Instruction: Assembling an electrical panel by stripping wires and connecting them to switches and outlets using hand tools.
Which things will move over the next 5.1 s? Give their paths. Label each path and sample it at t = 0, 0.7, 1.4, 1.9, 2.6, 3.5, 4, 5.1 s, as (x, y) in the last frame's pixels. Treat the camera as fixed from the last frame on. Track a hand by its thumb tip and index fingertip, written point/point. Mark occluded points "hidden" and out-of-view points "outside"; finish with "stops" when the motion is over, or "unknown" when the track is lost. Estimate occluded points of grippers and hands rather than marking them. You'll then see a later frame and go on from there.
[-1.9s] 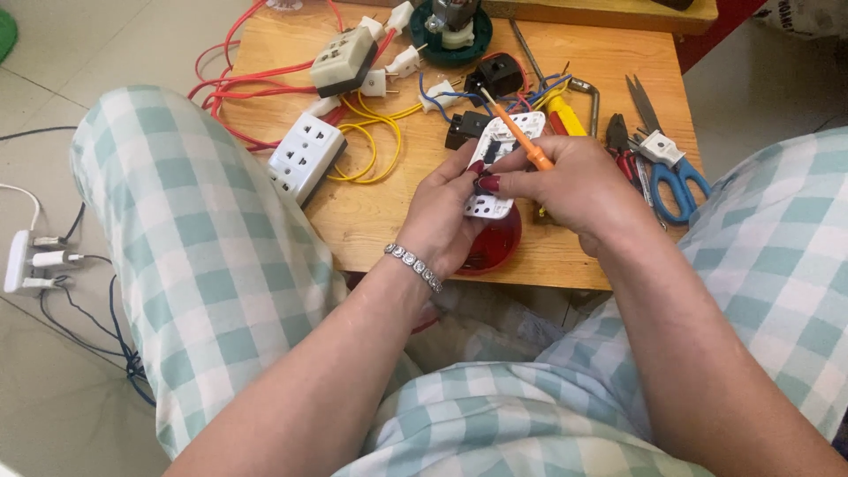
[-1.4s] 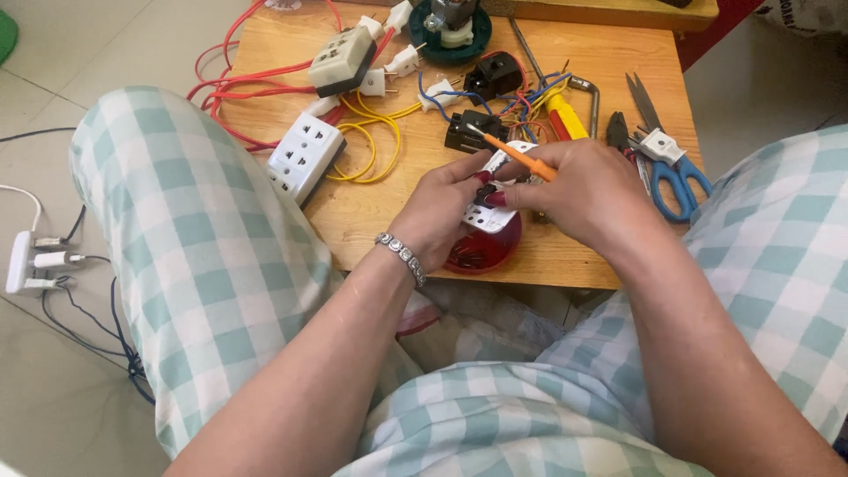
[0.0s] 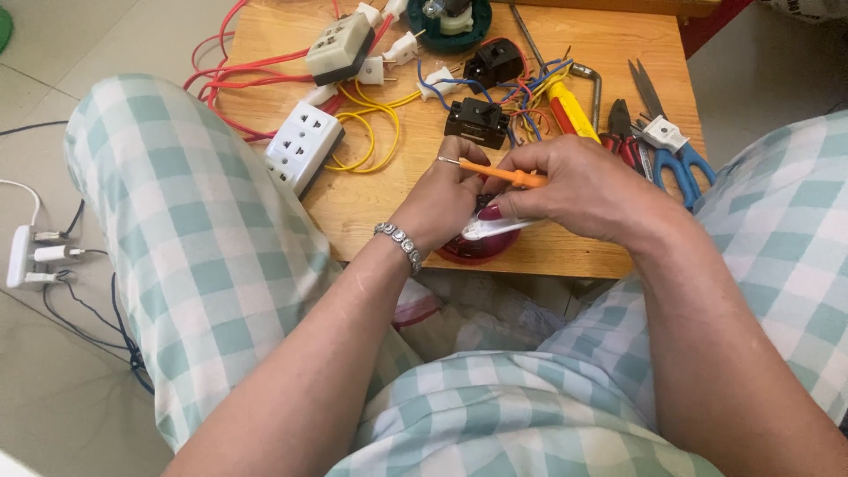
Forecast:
white switch faceplate: (502, 219) (504, 222) (510, 184) (513, 181) (519, 183) (521, 191) (520, 191) (523, 203)
orange tester screwdriver: (504, 174) (504, 176) (533, 139) (538, 141) (542, 137) (540, 136) (537, 126) (533, 135)
left hand: (471, 180)/(479, 160) (476, 184)/(485, 165) (519, 185)/(504, 159) (509, 194)/(502, 165) (498, 176)/(510, 166) (498, 177)/(511, 171) (493, 178)/(507, 170) (499, 189)/(509, 183)
right hand: (495, 218)/(494, 202) (503, 219)/(497, 209) (515, 188)/(527, 175) (516, 192)/(527, 173) (532, 181)/(540, 173) (527, 182)/(541, 172) (527, 182)/(536, 176) (528, 192)/(535, 182)

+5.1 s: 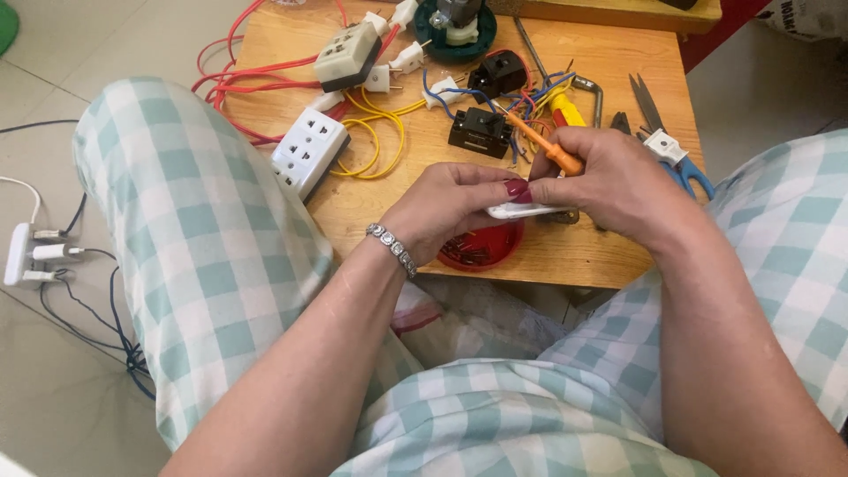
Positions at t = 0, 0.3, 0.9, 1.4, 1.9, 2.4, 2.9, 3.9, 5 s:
white switch faceplate: (530, 208) (525, 213) (508, 157) (459, 119) (466, 119) stops
orange tester screwdriver: (541, 140) (543, 146) (555, 121) (517, 137) (508, 151) stops
left hand: (506, 193)/(515, 187) (507, 191)/(516, 191) (488, 156)/(490, 144) (441, 123)/(432, 114) (443, 122)/(434, 115) (449, 123)/(440, 119) (452, 125)/(444, 118) (454, 146)/(442, 120) (459, 141)/(449, 120)
right hand: (535, 197)/(542, 188) (534, 202)/(555, 190) (524, 168)/(554, 165) (524, 163)/(514, 135) (524, 169)/(501, 145) (525, 169)/(501, 149) (524, 169)/(500, 154) (525, 166)/(503, 149) (527, 163)/(507, 147)

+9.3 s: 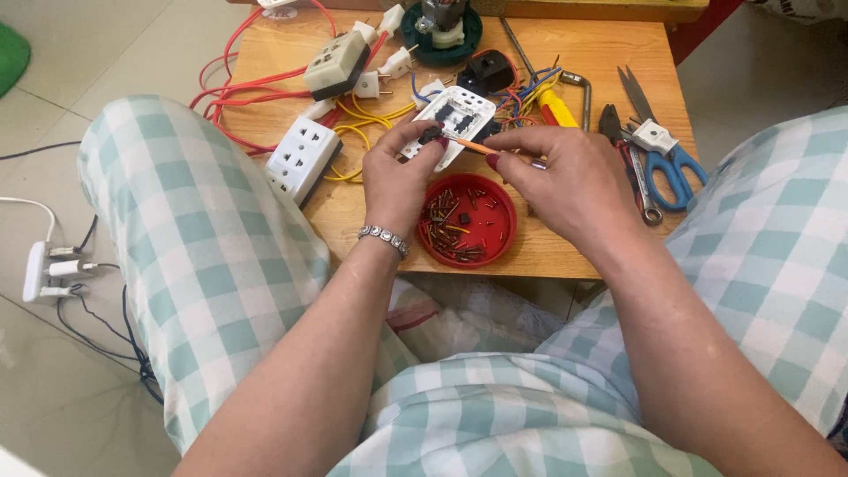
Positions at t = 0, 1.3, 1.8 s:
left hand: (442, 144)/(434, 120) (446, 148)/(456, 126) (453, 152)/(457, 130)

